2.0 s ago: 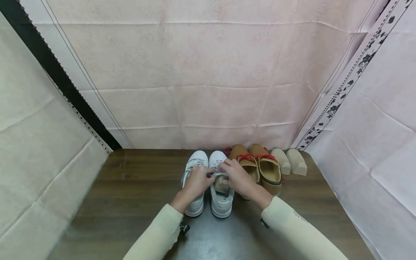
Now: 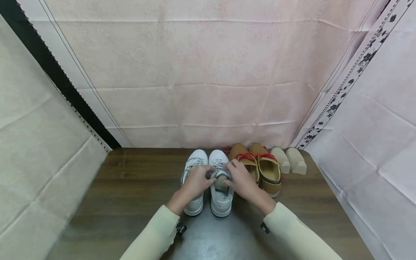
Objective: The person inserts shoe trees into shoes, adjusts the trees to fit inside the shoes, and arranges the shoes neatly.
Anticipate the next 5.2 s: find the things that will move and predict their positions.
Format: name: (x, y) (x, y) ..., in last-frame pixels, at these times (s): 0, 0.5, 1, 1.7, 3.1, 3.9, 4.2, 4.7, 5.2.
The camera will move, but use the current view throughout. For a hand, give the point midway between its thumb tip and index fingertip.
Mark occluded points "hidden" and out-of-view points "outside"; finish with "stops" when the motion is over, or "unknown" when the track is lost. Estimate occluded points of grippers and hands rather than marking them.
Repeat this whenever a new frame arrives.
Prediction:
white sneaker (left foot): (194, 182) (194, 182) (194, 182) (194, 182) (185, 179) (160, 174) (152, 173) stops
white sneaker (right foot): (220, 183) (220, 183) (220, 183) (221, 183) (207, 178) (182, 173) (175, 173) stops
beige foam shoe tree: (221, 183) (221, 184) (222, 183) (176, 170) stops
left hand: (215, 175) (216, 174) (215, 173) (183, 170) (175, 184) (149, 178) (139, 175) (135, 174) (134, 161)
right hand: (222, 176) (221, 175) (221, 174) (229, 193) (212, 179) (185, 175) (175, 175) (173, 173) (185, 171)

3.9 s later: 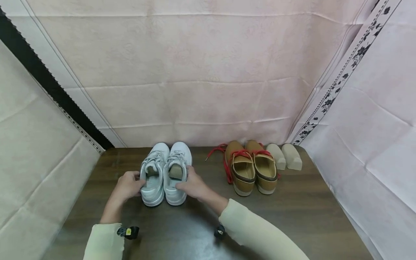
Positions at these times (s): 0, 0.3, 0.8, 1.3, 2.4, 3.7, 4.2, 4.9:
white sneaker (left foot): (154, 175) (146, 173) (144, 173) stops
white sneaker (right foot): (177, 173) (169, 174) stops
brown shoe with red laces (left foot): (240, 168) (240, 168) (240, 168) (240, 168) (240, 168) (239, 168) (233, 173) (221, 180)
brown shoe with red laces (right foot): (263, 167) (263, 167) (263, 167) (263, 167) (263, 167) (261, 166) (255, 170) (245, 177)
left hand: (143, 178) (133, 176) (129, 175) (126, 162) (182, 166) (203, 176) (201, 176) (199, 174)
right hand: (180, 175) (170, 175) (168, 173) (180, 171) (229, 170) (251, 168) (245, 172) (233, 179)

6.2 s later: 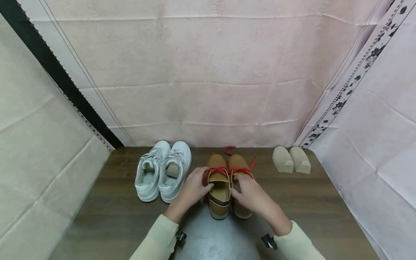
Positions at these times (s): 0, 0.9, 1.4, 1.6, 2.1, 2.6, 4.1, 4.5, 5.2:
beige foam shoe tree: (283, 159) (283, 159) (280, 157) (281, 157) (281, 158) (281, 158) (269, 162) (264, 165) (252, 174)
right hand: (230, 184) (265, 159) (282, 157) (284, 158) (287, 163) (287, 165) (278, 166) (275, 170) (264, 178)

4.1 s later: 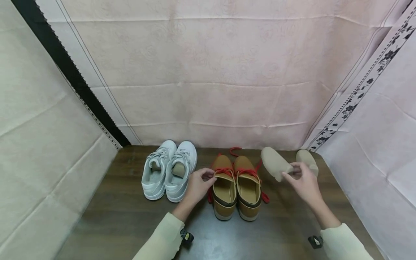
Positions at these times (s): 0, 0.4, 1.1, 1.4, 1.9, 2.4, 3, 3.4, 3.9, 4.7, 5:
beige foam shoe tree: (276, 164) (272, 167) (260, 176) (252, 182) (242, 196) (229, 201) (227, 195) (225, 193) (227, 194) (224, 190) (224, 190)
right hand: (285, 168) (282, 172) (271, 180) (263, 185) (253, 195) (236, 200) (230, 193) (229, 192) (230, 190) (226, 185) (228, 183)

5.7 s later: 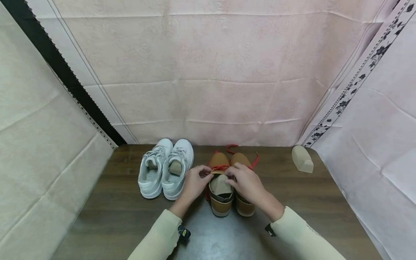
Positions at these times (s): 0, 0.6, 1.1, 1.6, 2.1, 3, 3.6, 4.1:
left hand: (212, 173) (211, 173) (211, 173) (211, 173) (211, 172) (208, 171) (208, 169) (227, 166)
right hand: (224, 179) (219, 176) (217, 177) (217, 177) (218, 174) (234, 171) (268, 161) (286, 159)

